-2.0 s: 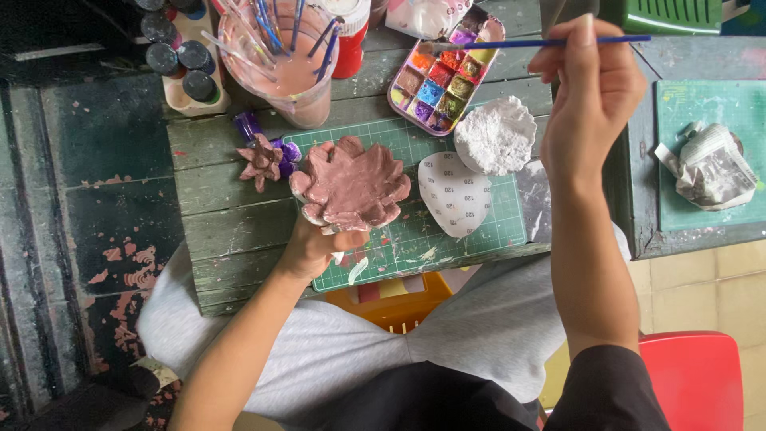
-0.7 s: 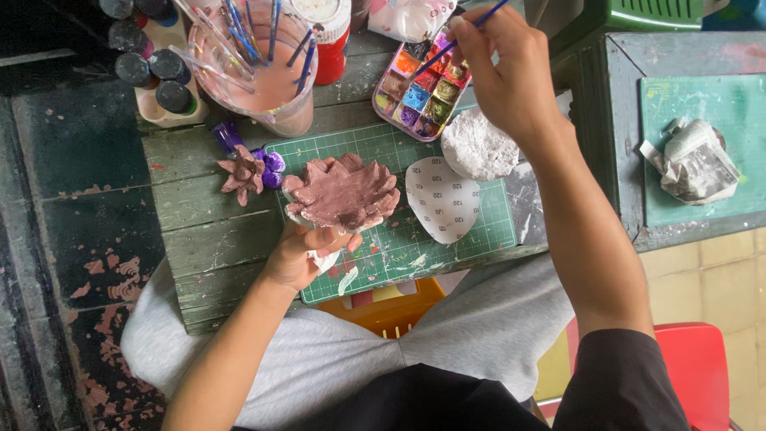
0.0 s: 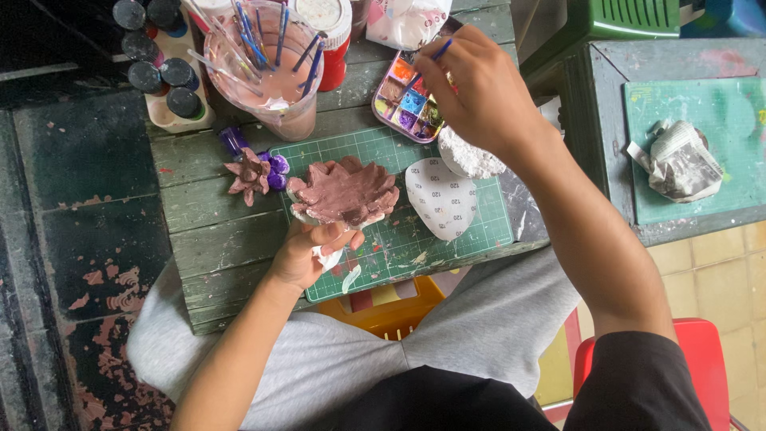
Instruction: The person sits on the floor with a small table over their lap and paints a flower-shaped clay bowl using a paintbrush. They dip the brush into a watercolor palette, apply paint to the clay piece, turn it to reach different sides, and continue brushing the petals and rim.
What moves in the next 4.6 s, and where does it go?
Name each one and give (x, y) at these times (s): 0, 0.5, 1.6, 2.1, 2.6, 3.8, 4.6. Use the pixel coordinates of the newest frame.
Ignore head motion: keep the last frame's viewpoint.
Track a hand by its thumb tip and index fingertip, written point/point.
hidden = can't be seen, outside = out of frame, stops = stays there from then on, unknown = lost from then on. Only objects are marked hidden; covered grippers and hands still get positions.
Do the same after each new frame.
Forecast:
large flower-shaped clay bowl: (343, 193) (344, 192) (338, 189) (338, 188) (331, 189) (327, 182) (328, 183)
blue-handled paintbrush: (425, 67) (425, 82) (438, 65) (430, 89) (512, 173) (462, 261) (444, 265)
left hand: (334, 229)/(350, 209) (338, 224)/(354, 202) (311, 215)/(364, 184) (310, 214)/(361, 182) (282, 199)/(354, 173) (354, 231)/(345, 179) (355, 242)/(337, 177)
right hand: (421, 65)/(428, 64) (428, 84)/(432, 79) (442, 57)/(444, 61) (431, 87)/(432, 82) (553, 174)/(534, 166) (475, 272)/(470, 260) (459, 269)/(458, 260)

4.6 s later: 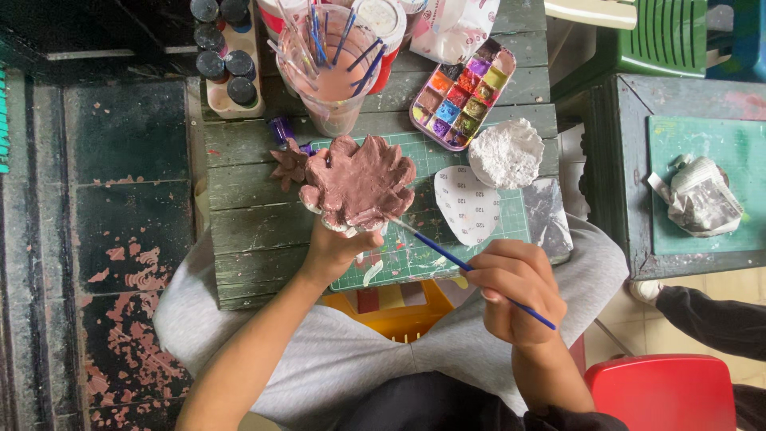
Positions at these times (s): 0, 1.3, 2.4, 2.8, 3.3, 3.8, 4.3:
blue-handled paintbrush: (467, 267) (498, 258) (499, 229) (495, 231) (487, 223) (502, 217) (487, 222)
left hand: (379, 240)/(365, 178) (356, 237)/(363, 181) (355, 235)/(368, 180) (358, 236)/(373, 183) (351, 242)/(366, 176) (347, 245)/(366, 175) (336, 240)/(375, 185)
right hand: (482, 272)/(480, 264) (524, 265)/(514, 253) (538, 240)/(520, 228) (538, 237)/(518, 226) (533, 209)/(522, 207) (550, 201)/(533, 204) (537, 210)/(521, 211)

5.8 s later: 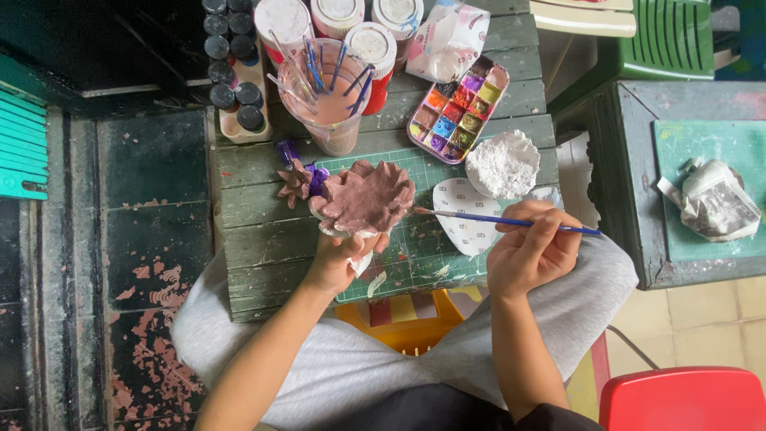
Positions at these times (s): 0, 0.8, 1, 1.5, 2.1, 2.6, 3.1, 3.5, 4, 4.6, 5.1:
large flower-shaped clay bowl: (363, 199) (387, 207) (380, 207) (381, 210) stops
blue-handled paintbrush: (504, 220) (497, 199) (489, 206) (498, 208) (499, 235) (475, 233) (490, 229) (469, 241) (486, 238) (466, 242) (472, 132)
left hand: (356, 242)/(377, 203) (400, 263)/(363, 172) (402, 255)/(356, 175) (406, 261)/(347, 183) (393, 274)/(324, 175) (394, 274)/(330, 174) (395, 272)/(332, 173) (393, 272)/(336, 176) (394, 276)/(339, 178) (394, 271)/(340, 179) (397, 266)/(344, 175)
right hand: (552, 220)/(540, 213) (543, 189)/(526, 193) (537, 193)/(522, 195) (541, 193)/(525, 198) (515, 221)/(511, 223) (479, 226)/(495, 230) (495, 219)/(501, 226) (471, 231)/(480, 232) (481, 230)/(490, 231) (461, 235)/(473, 232) (485, 131)/(486, 128)

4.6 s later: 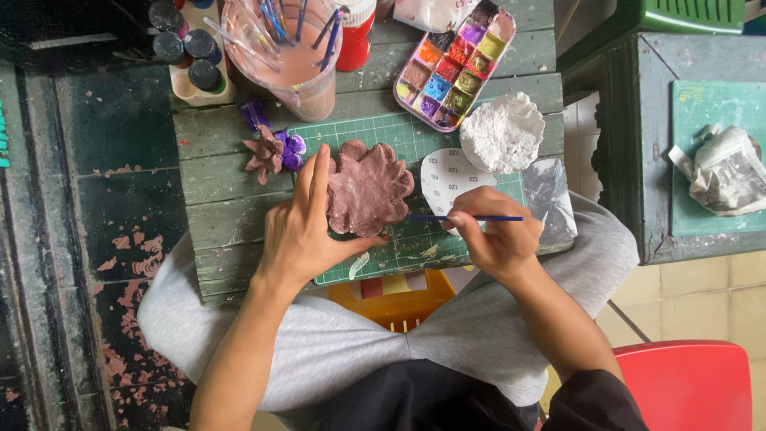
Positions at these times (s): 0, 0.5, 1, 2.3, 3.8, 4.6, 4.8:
blue-handled paintbrush: (457, 218) (469, 93) (439, 86) (466, 227) (452, 215) (443, 208) (443, 209)
left hand: (380, 247)/(319, 147) (384, 242)/(323, 142) (385, 237)/(318, 134) (382, 244)/(327, 156) (372, 258)/(329, 154) (357, 247)/(323, 150) (358, 246)/(322, 148)
right hand: (452, 211)/(466, 208) (484, 92)/(485, 88) (443, 99)/(443, 83) (497, 219)/(484, 220) (478, 204)/(466, 207) (468, 196)/(459, 199) (470, 198)/(460, 201)

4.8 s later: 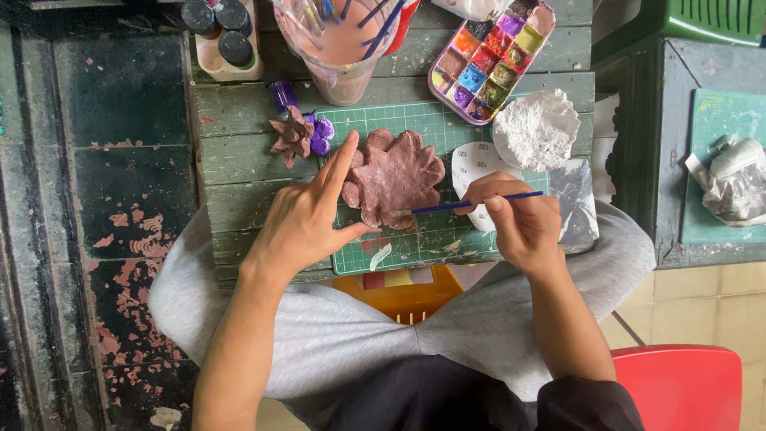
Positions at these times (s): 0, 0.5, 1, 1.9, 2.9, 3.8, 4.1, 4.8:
blue-handled paintbrush: (464, 204) (476, 221) (464, 228) (470, 209) (461, 251) (538, 103) (501, 74) (488, 87)
left hand: (373, 236)/(347, 134) (369, 235)/(345, 134) (370, 233)/(344, 134) (359, 226)/(337, 129) (375, 234)/(342, 128) (381, 237)/(343, 129) (379, 234)/(341, 126) (371, 226)/(332, 120)
right hand: (494, 194)/(483, 196) (496, 208)/(491, 208) (476, 224)/(486, 221) (490, 199)/(484, 202) (491, 265)/(488, 256) (585, 106)/(567, 104) (514, 74)/(515, 70) (504, 92)/(509, 86)

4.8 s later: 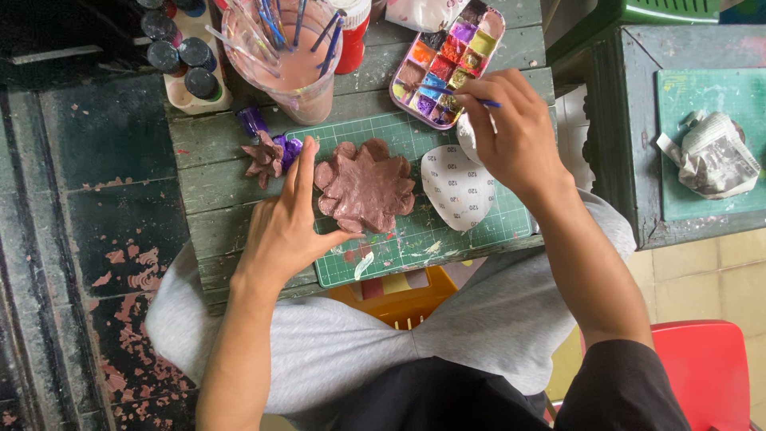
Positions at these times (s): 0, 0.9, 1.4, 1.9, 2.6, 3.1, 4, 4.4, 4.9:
large flower-shaped clay bowl: (364, 187) (359, 186) (357, 187) (357, 186) (358, 184) (358, 183) (357, 172) (361, 169) (368, 171)
blue-handled paintbrush: (450, 93) (462, 252) (443, 273) (452, 258) (449, 280) (455, 266) (487, 208) (484, 224) (496, 226)
left hand: (357, 238)/(305, 140) (347, 235)/(277, 135) (345, 232)/(272, 133) (346, 232)/(269, 131) (350, 231)/(268, 127) (351, 231)/(269, 128) (352, 213)/(278, 121) (353, 217)/(308, 136) (364, 228)/(314, 136)
right hand: (466, 97)/(469, 91) (474, 254)/(473, 250) (439, 293)/(449, 274) (454, 265)/(461, 258) (456, 305)/(460, 285) (458, 274)/(462, 266) (535, 212)/(516, 204) (515, 225)/(507, 220) (531, 217)/(518, 217)

